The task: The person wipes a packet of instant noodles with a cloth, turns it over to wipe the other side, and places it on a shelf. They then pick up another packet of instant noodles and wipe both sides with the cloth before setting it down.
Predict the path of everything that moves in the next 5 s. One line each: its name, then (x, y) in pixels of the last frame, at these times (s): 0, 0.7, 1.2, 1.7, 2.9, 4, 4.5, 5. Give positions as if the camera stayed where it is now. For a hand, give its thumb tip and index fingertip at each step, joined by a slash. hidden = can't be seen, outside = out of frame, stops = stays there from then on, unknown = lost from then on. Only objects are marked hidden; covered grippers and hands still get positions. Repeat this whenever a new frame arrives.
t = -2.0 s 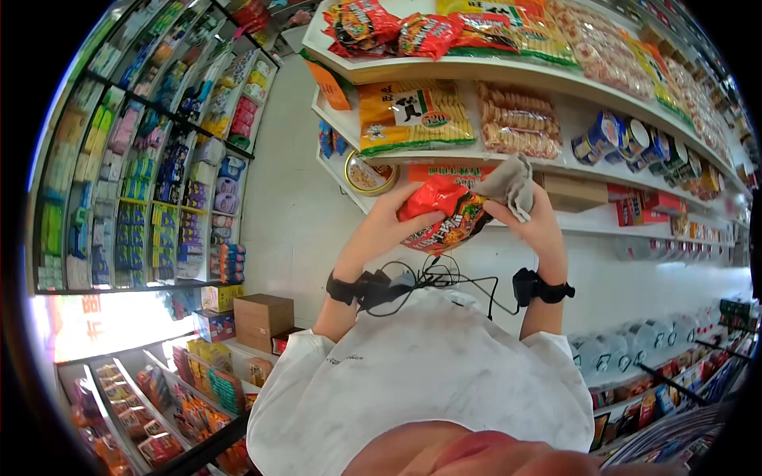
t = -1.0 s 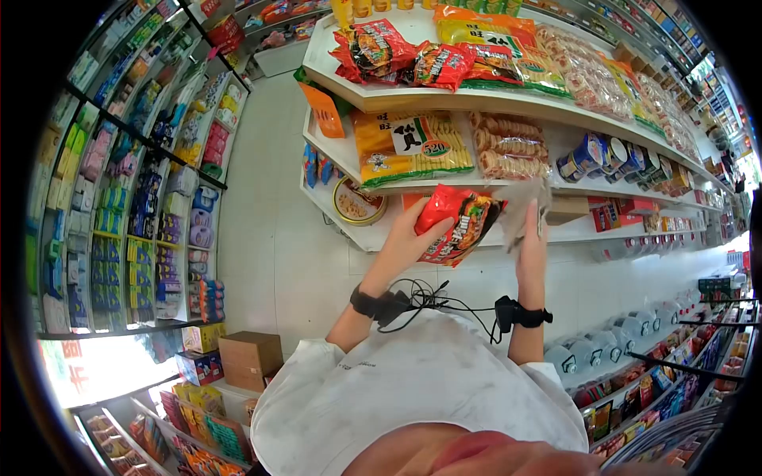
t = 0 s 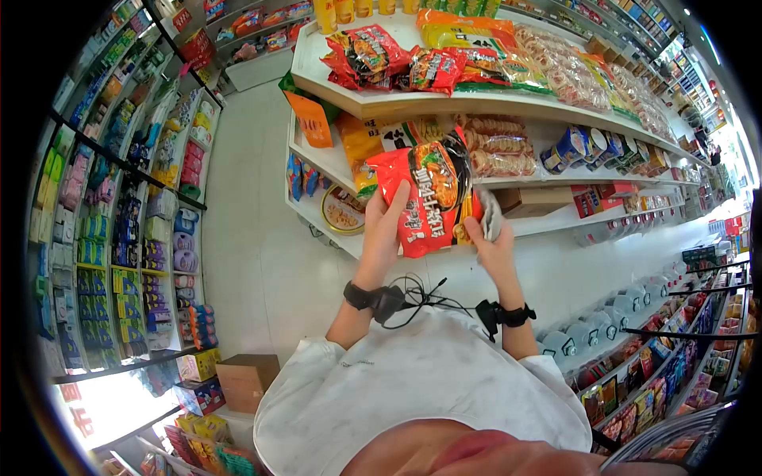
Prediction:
red instant noodle packet: (426, 194) (374, 192) (386, 212) (400, 181) (443, 69) stops
gray cloth: (488, 214) (395, 226) (445, 219) (488, 170) (504, 72) (431, 83) (403, 197) (387, 321)
left hand: (401, 182)/(406, 174) (393, 227)/(377, 193) (337, 203)/(356, 190) (398, 191)/(382, 173) (438, 107)/(426, 97) (278, 265)/(294, 220) (400, 223)/(379, 222) (388, 343)/(382, 341)
right hand: (472, 215)/(471, 210) (390, 251)/(382, 199) (419, 239)/(419, 218) (478, 173)/(473, 167) (491, 73)/(500, 58) (434, 91)/(434, 66) (402, 187)/(386, 181) (390, 315)/(370, 314)

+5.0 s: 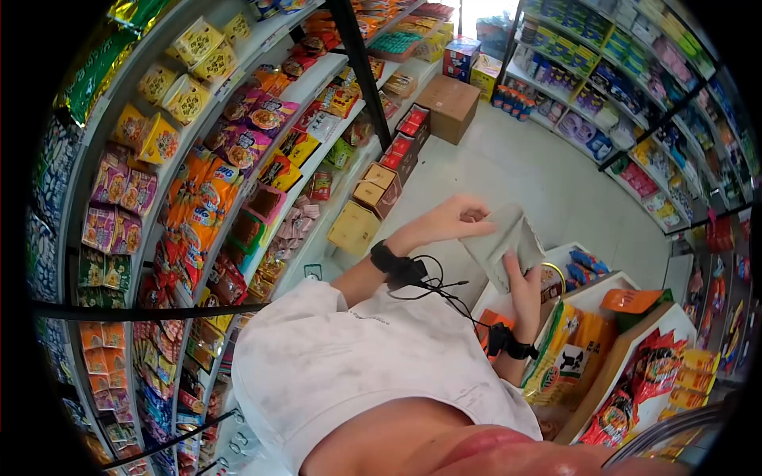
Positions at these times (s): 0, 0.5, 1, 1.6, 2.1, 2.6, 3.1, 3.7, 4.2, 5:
red instant noodle packet: hidden hidden hidden (320, 42) (318, 43) (310, 47) (303, 83) (389, 40) (440, 21) (374, 48)
gray cloth: (505, 244) (365, 133) (325, 82) (326, 50) (326, 54) (327, 46) (334, 67) (425, 32) (443, 26) (416, 34)
left hand: (494, 230)/(492, 228) (349, 130)/(356, 128) (299, 83)/(304, 81) (307, 49)/(309, 51) (306, 46)/(306, 47) (293, 56)/(294, 60) (286, 81)/(287, 81) (376, 31)/(373, 30) (425, 19)/(437, 24) (367, 44)/(361, 38)
right hand: (508, 250)/(512, 237) (364, 129)/(371, 126) (332, 77)/(331, 79) (326, 40)/(324, 47) (327, 37)/(321, 46) (317, 37)/(314, 39) (327, 69)/(327, 67) (417, 28)/(412, 31) (438, 42)/(439, 19) (424, 29)/(412, 40)

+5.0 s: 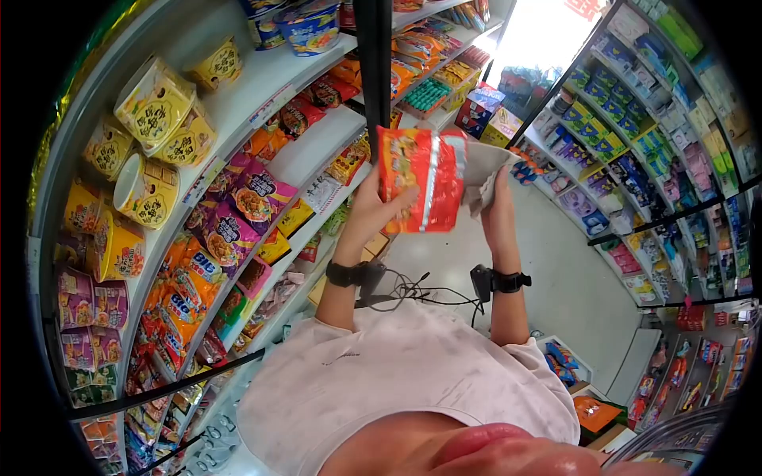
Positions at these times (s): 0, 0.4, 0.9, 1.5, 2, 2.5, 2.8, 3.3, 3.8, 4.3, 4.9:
red instant noodle packet: (421, 180) (401, 219) (483, 233) (578, 290) (603, 310) (586, 282) (545, 297) (533, 340) (547, 406) (557, 465) outside
gray cloth: (485, 173) (450, 197) (514, 257) (607, 308) (621, 327) (600, 312) (596, 294) (577, 371) (554, 436) outside outside
left hand: (419, 189)/(409, 162) (384, 234)/(384, 196) (463, 251)/(455, 191) (581, 337)/(611, 298) (595, 351)/(631, 324) (575, 290)/(576, 281) (542, 285)/(540, 290) (547, 310)/(544, 315) (576, 387)/(570, 385) (576, 464)/(584, 450) (577, 475)/(577, 470)
right hand: (498, 172)/(474, 176) (457, 194)/(447, 188) (487, 241)/(493, 232) (607, 319)/(591, 285) (621, 336)/(614, 306) (577, 331)/(605, 296) (599, 306)/(587, 286) (574, 359)/(591, 359) (557, 430)/(544, 422) outside/(550, 475) outside

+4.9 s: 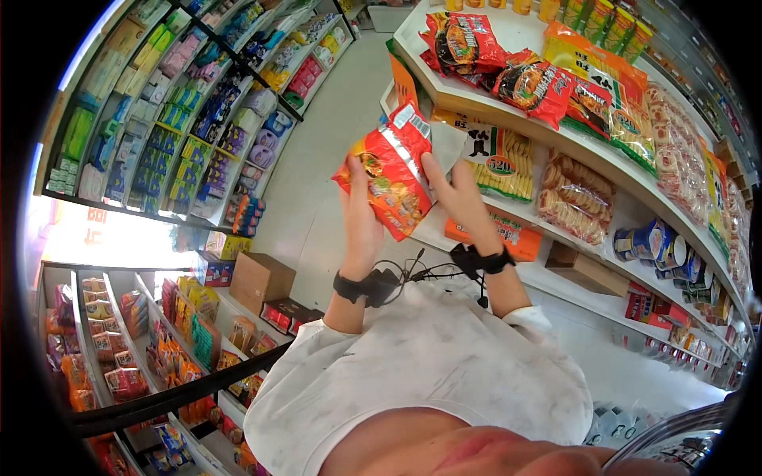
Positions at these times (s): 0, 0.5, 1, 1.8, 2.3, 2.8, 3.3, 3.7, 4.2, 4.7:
red instant noodle packet: (392, 171) (351, 139) (278, 171) (272, 187) (242, 195) (228, 202) (243, 220) (286, 206) (339, 104) (441, 53)
gray cloth: (446, 145) (428, 146) (387, 159) (348, 179) (319, 186) (324, 173) (303, 189) (323, 160) (356, 124) (505, 71)
left hand: (348, 161)/(366, 145) (312, 170)/(334, 161) (257, 178)/(274, 159) (260, 189)/(264, 173) (235, 200)/(242, 186) (226, 209)/(228, 195) (247, 221)/(250, 203) (278, 201)/(293, 187) (315, 118)/(346, 107) (415, 47)/(424, 48)
right hand: (421, 163)/(426, 152) (398, 153)/(406, 160) (374, 161)/(376, 161) (338, 163)/(345, 156) (314, 176)/(323, 165) (319, 169)/(326, 164) (288, 190)/(296, 194) (303, 159)/(315, 143) (335, 155)/(325, 118) (477, 66)/(484, 60)

